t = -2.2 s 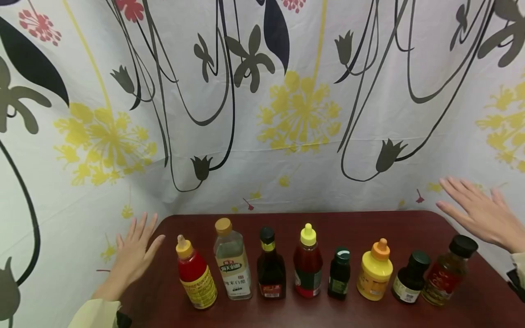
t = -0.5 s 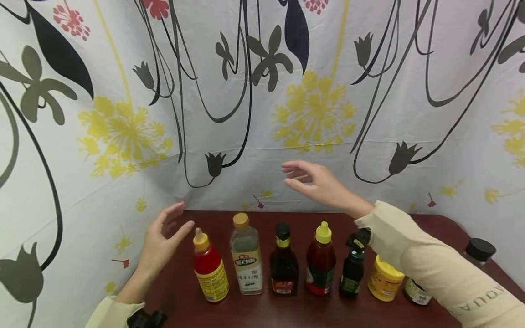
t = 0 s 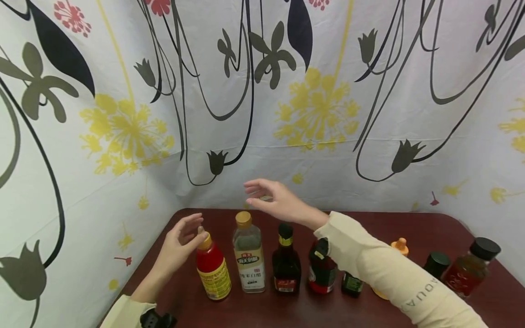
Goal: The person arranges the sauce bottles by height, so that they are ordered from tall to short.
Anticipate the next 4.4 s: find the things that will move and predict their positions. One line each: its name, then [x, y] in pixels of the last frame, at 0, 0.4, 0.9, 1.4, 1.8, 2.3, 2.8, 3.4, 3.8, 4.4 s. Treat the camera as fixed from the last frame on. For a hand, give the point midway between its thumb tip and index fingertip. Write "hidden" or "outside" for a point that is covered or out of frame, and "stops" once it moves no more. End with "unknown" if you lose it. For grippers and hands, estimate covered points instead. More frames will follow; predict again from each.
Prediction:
clear vinegar bottle with tan cap: [249, 255] [249, 255] [249, 254] [249, 254] [240, 229] [248, 203] [250, 210] stops
left hand: [209, 224] [214, 231] [213, 236] stops
right hand: [249, 194] [238, 220] [238, 224] [239, 222] [233, 194] [241, 171] [243, 181] [244, 181] [252, 150] [287, 142]

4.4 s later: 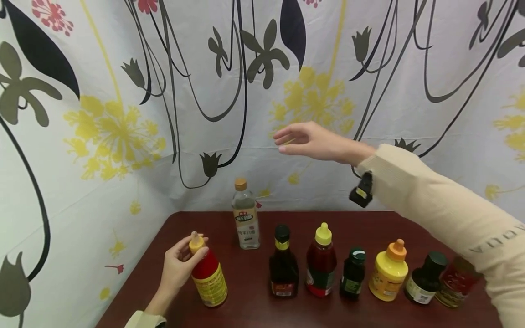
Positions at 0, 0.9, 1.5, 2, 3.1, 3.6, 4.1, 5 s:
red squeeze bottle with yellow label: [208, 273] [209, 274] [210, 274] [224, 254] [280, 226] [279, 224] [277, 223] [277, 218]
left hand: [207, 243] [209, 242] [210, 240] [229, 221] [287, 201] [286, 197] [281, 194] [280, 188]
right hand: [281, 144] [326, 230] [325, 237] stops

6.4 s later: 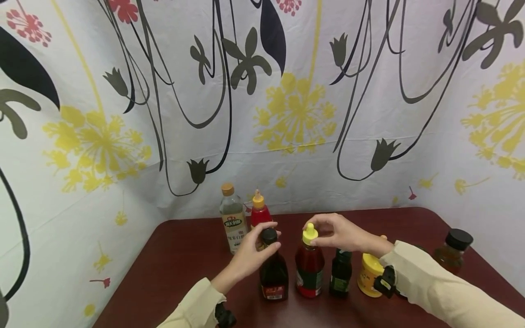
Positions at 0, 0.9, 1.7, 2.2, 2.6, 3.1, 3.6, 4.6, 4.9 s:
dark red squeeze bottle with green label: [309, 264] [307, 263] [297, 221] [293, 219] [289, 222] [286, 224] [285, 223] [299, 221] [299, 221]
right hand: [311, 238] [309, 235] [299, 193] [293, 191] [289, 195] [287, 197] [288, 193] [343, 166] [383, 168]

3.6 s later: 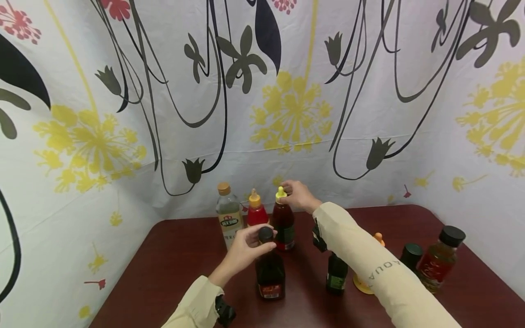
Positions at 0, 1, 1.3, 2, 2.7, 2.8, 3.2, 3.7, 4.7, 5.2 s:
dark red squeeze bottle with green label: [282, 222] [280, 208] stops
dark sauce bottle with black cap and red label: [270, 268] [270, 269] [270, 268] [270, 268] [271, 267] [271, 267] [273, 264] [290, 244] [310, 226] [311, 224]
oil bottle with wide black cap and red label: [437, 261] [437, 261] [437, 261] [437, 261] [460, 262] [460, 262] [466, 265] [465, 266] [457, 257] [451, 248]
left hand: [279, 237] [279, 237] [279, 237] [279, 236] [279, 236] [279, 235] [282, 229] [302, 209] [324, 196] [324, 195]
right hand: [284, 193] [339, 164] [379, 166] [439, 218] [438, 234] stops

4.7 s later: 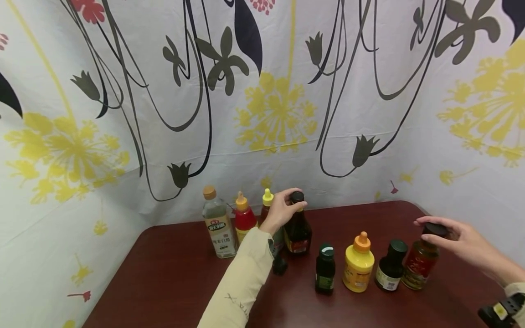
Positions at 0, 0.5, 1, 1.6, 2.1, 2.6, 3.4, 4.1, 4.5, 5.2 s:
oil bottle with wide black cap and red label: [422, 258] [421, 257] [420, 257] [422, 258] [424, 254] [410, 220] [342, 208] [327, 218] stops
right hand: [422, 228] [422, 227] [422, 226] [431, 229] [437, 222] [423, 187] [345, 179] [329, 194] stops

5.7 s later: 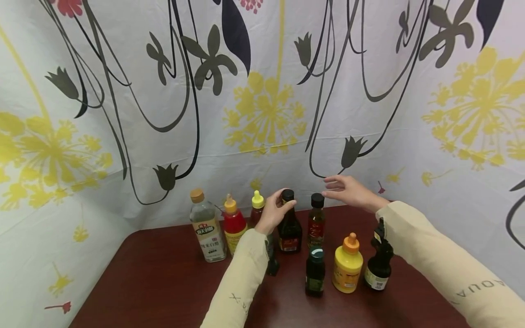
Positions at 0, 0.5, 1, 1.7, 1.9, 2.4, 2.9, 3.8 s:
yellow mustard bottle with orange cap: [347, 265] [347, 265] [347, 265] [348, 266] [348, 265] [349, 250] [344, 231] [341, 226]
right hand: [328, 186] [347, 194] [355, 225] [349, 245] [349, 244] [352, 229] [347, 209] [345, 203]

